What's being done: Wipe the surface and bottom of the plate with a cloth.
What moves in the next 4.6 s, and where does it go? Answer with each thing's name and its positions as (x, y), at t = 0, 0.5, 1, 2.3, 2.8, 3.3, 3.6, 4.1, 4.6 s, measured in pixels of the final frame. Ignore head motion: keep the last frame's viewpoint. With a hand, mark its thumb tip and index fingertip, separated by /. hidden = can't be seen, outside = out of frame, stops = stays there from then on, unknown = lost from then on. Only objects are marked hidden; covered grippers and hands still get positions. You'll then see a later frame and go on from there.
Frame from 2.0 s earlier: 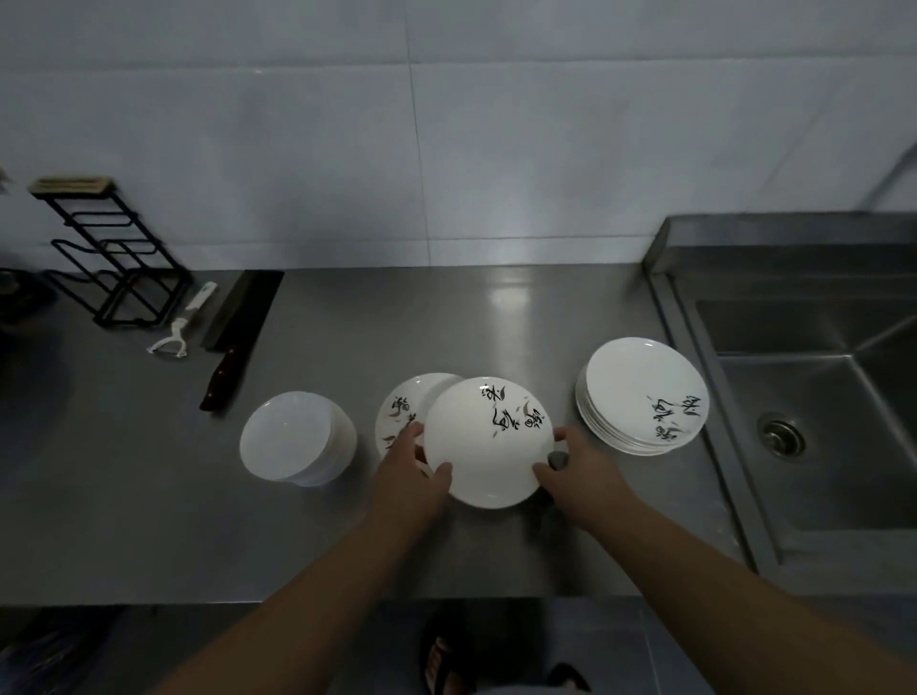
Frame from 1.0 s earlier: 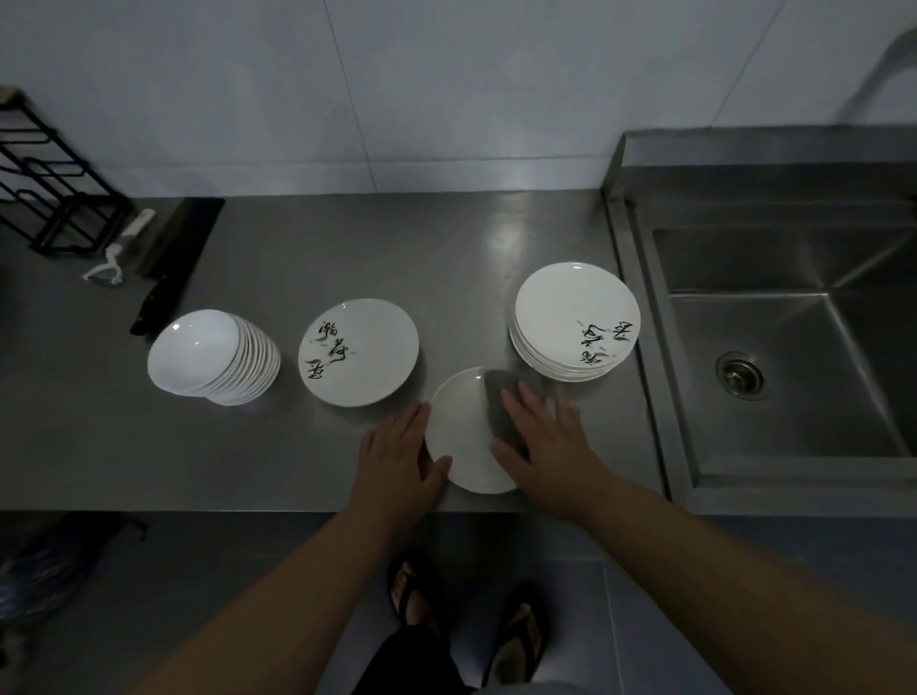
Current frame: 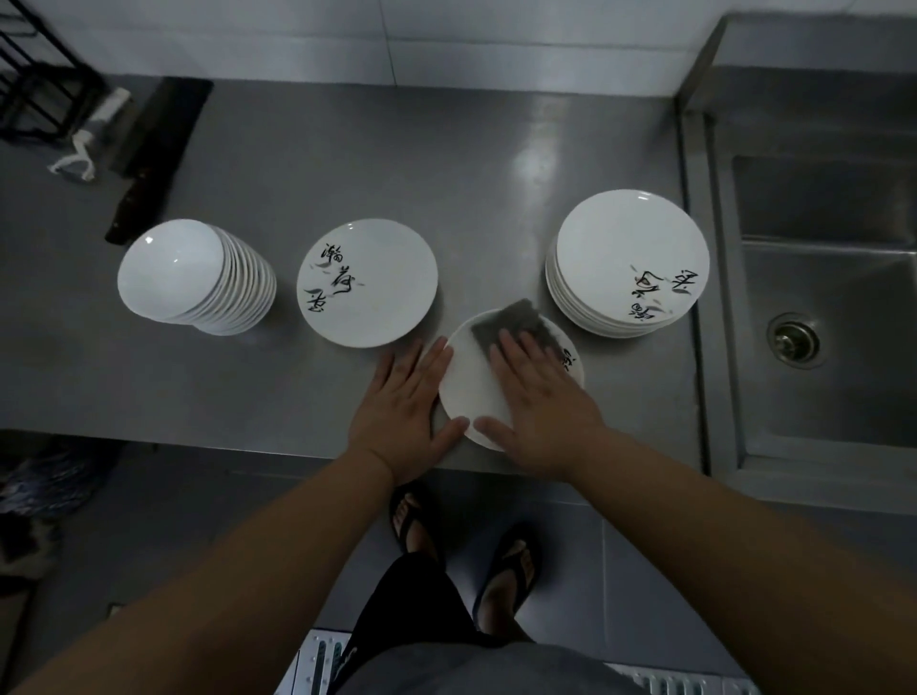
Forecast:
small grey cloth: (513, 332) (524, 318) (527, 320) (539, 338) (545, 338) (555, 363) (558, 356) (552, 462) (566, 451)
left hand: (463, 417)/(445, 347) (461, 416)/(445, 347) (462, 414)/(445, 347) (472, 444)/(456, 430) (483, 444)/(465, 437) (470, 450)/(466, 417) (476, 448)/(474, 421) (495, 459)/(471, 414) (479, 395)/(438, 371)
right hand: (478, 416)/(495, 347) (513, 390)/(524, 329) (512, 387)/(532, 327) (523, 390)/(539, 349) (515, 397)/(542, 346) (525, 421)/(549, 368) (538, 410)/(556, 359) (552, 435)/(548, 446) (546, 380)/(570, 389)

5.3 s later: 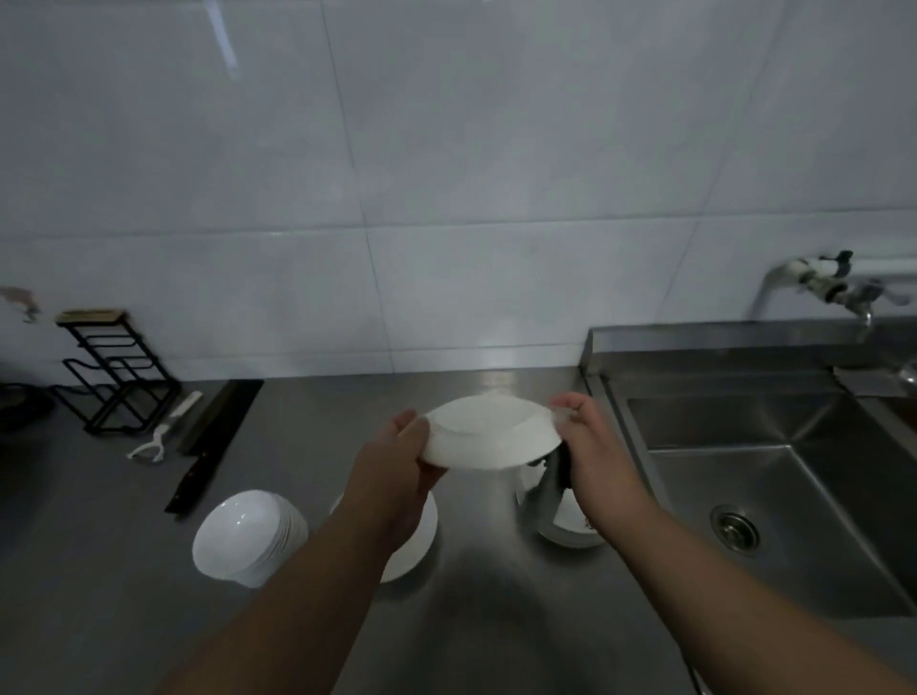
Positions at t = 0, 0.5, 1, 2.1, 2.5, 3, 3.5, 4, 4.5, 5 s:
white plate with black calligraphy: (491, 431) (481, 405) (481, 381) (558, 469) (606, 464) (610, 421) (660, 432) (628, 404) (655, 443) (632, 398)
small grey cloth: (550, 487) (557, 358) (481, 372) (601, 379) (702, 428) (722, 406) (712, 352) (718, 371) (683, 344) (725, 354)
left hand: (422, 424)/(427, 416) (440, 401)/(427, 359) (440, 382)/(436, 337) (492, 451)/(504, 384) (546, 471)/(534, 397) (559, 447)/(535, 375) (603, 446)/(584, 390) (580, 449)/(566, 390) (606, 448)/(596, 400) (585, 437)/(572, 374)
right hand: (554, 421)/(542, 409) (566, 350)/(566, 317) (461, 479)/(469, 379) (630, 428)/(599, 364) (698, 480)/(703, 391) (711, 454)/(719, 366) (716, 377)/(709, 332) (727, 389)/(721, 319) (715, 361)/(686, 328) (740, 392)/(734, 322)

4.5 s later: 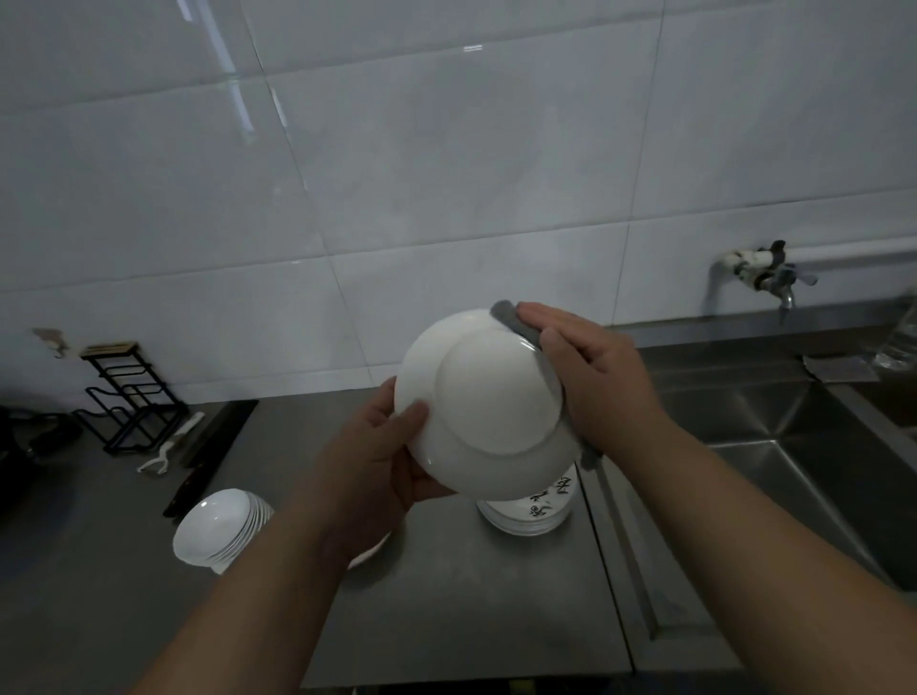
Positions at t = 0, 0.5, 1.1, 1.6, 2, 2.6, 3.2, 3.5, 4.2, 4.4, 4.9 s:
white plate with black calligraphy: (487, 403) (465, 367) (461, 382) (436, 355) (416, 337) (472, 442) (545, 448) (539, 471) (525, 477) stops
small grey cloth: (517, 322) (536, 325) (505, 311) (474, 366) (442, 336) (544, 486) (597, 477) (603, 459) (578, 463) (578, 458) (486, 488)
left hand: (434, 405)/(445, 372) (415, 397)/(422, 351) (400, 408)/(419, 378) (385, 382)/(401, 359) (368, 364)/(385, 340) (420, 428)/(439, 423) (491, 423)/(502, 442) (507, 460)/(498, 460) (503, 476)/(476, 465) (502, 476)/(478, 462) (382, 503)/(362, 483)
right hand: (543, 334)/(519, 309) (539, 353)/(552, 300) (532, 339)/(518, 301) (428, 416)/(489, 348) (397, 377)/(455, 319) (528, 418)/(517, 449) (605, 427)/(588, 463) (591, 465)/(588, 443) (565, 467)/(563, 455) (566, 458)/(572, 454) (463, 468)/(479, 451)

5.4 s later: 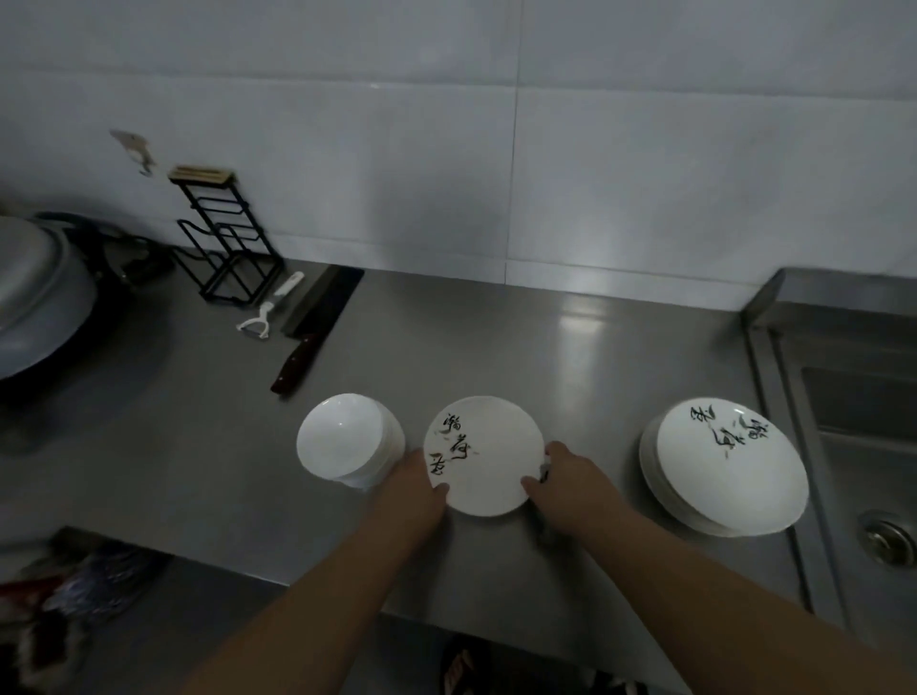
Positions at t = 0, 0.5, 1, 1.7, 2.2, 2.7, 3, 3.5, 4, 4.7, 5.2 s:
white plate with black calligraphy: (484, 456) (497, 456) (589, 550) (597, 559) (597, 555) (595, 556) (594, 561) (594, 560) (592, 554) (592, 566) (594, 556)
small grey cloth: (545, 473) (561, 493) (664, 598) (598, 533) (586, 533) (582, 553) (623, 507) (608, 501) (634, 516) (648, 572) (650, 554)
left hand: (443, 486)/(436, 463) (453, 486)/(442, 449) (544, 577)/(528, 522) (551, 587)/(533, 511) (547, 587)/(532, 512) (543, 584)/(531, 511) (542, 585)/(535, 512) (544, 585)/(535, 511) (547, 587)/(534, 510) (559, 619)/(534, 546) (563, 617)/(547, 598)
right hand: (524, 475)/(545, 458) (544, 490)/(562, 459) (638, 599)/(658, 568) (593, 578)/(604, 519) (543, 617)/(557, 535) (562, 659)/(559, 567) (611, 595)/(608, 521) (599, 579)/(599, 504) (618, 574)/(632, 521) (609, 623)/(636, 564) (618, 595)/(644, 550)

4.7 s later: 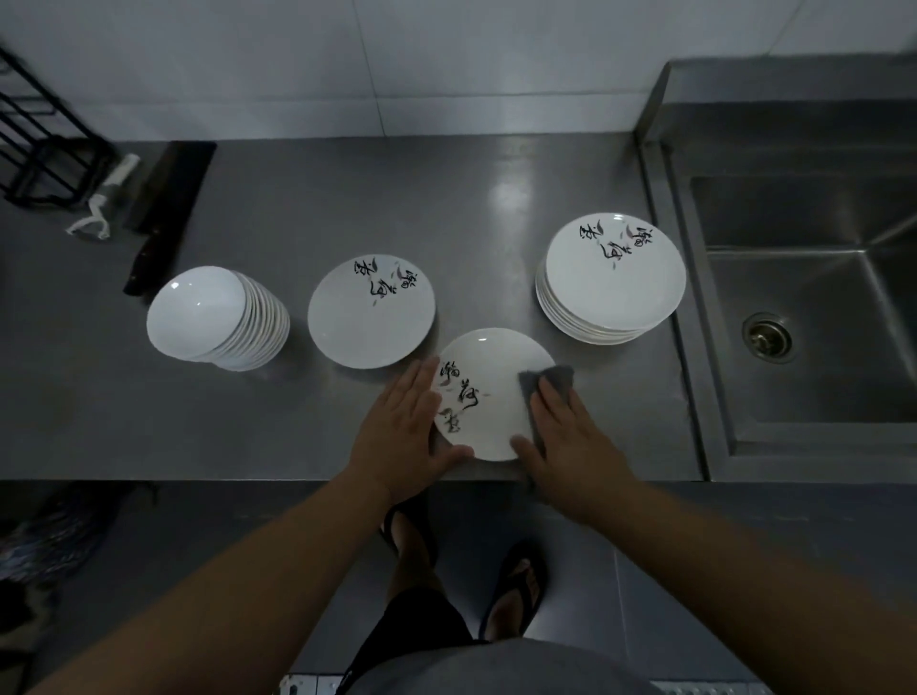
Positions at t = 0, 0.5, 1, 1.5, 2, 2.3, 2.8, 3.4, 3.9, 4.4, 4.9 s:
white plate with black calligraphy: (496, 394) (497, 385) (502, 382) (495, 372) (502, 375) (502, 375) (513, 233) (614, 165) (674, 183) (741, 198) (739, 85)
small grey cloth: (545, 385) (547, 371) (552, 358) (546, 361) (613, 481) (571, 437) (611, 308) outside (772, 69) outside outside
left hand: (466, 445)/(441, 391) (471, 444)/(458, 432) (469, 441)/(457, 413) (485, 432)/(477, 423) (475, 404)/(440, 365) (475, 382)/(436, 365) (409, 200)/(419, 208) (513, 143)/(518, 95) (581, 163)/(566, 108) (644, 151)/(608, 66) (608, 59)/outside
right hand: (509, 434)/(536, 384) (518, 411)/(544, 371) (539, 406)/(552, 365) (526, 407)/(542, 379) (560, 383)/(578, 393) (546, 362)/(555, 372) (612, 212)/(616, 209) (693, 110)/outside (692, 214)/outside outside outside

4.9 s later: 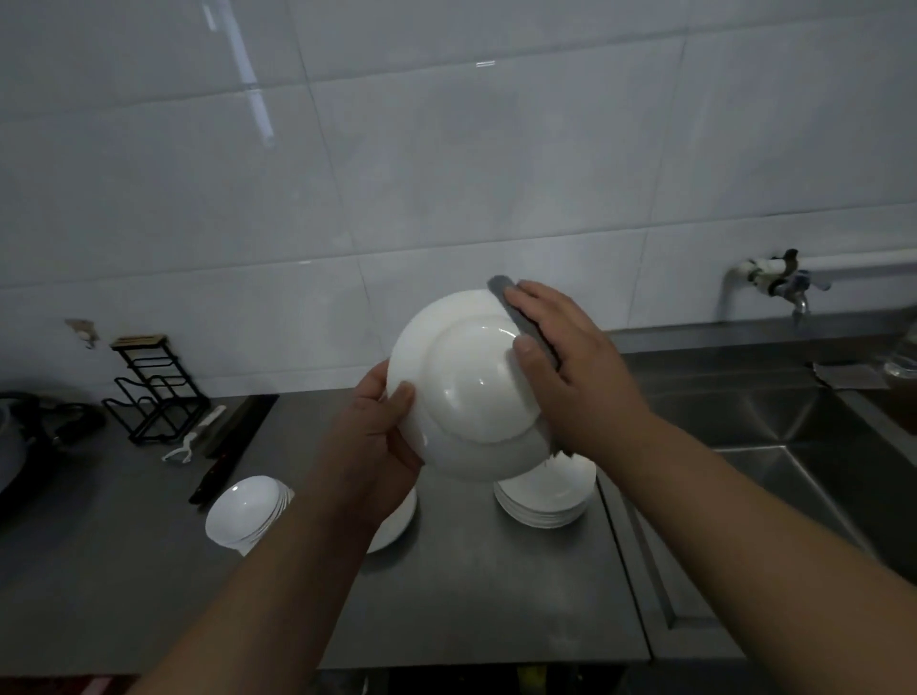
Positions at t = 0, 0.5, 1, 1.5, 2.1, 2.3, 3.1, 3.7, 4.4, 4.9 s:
white plate with black calligraphy: (477, 384) (488, 396) (470, 365) (491, 383) (483, 364) (484, 378) (432, 341) (449, 429) (549, 430) (548, 451)
small grey cloth: (516, 307) (515, 311) (532, 318) (526, 312) (552, 343) (518, 308) (448, 346) (521, 450) (601, 445) (589, 430)
left hand: (418, 385)/(420, 355) (419, 383)/(441, 357) (415, 381)/(422, 349) (431, 389)/(443, 358) (446, 389)/(441, 346) (416, 371)/(439, 348) (396, 356)/(405, 331) (403, 412)/(419, 413) (495, 398)/(504, 426) (521, 449)/(512, 438)
right hand: (521, 333)/(514, 284) (534, 325)/(514, 303) (528, 351)/(540, 295) (553, 327)/(537, 305) (544, 361)/(551, 316) (545, 310)/(518, 303) (406, 397)/(445, 338) (504, 407)/(515, 443) (606, 399)/(590, 431) (585, 435)/(584, 435)

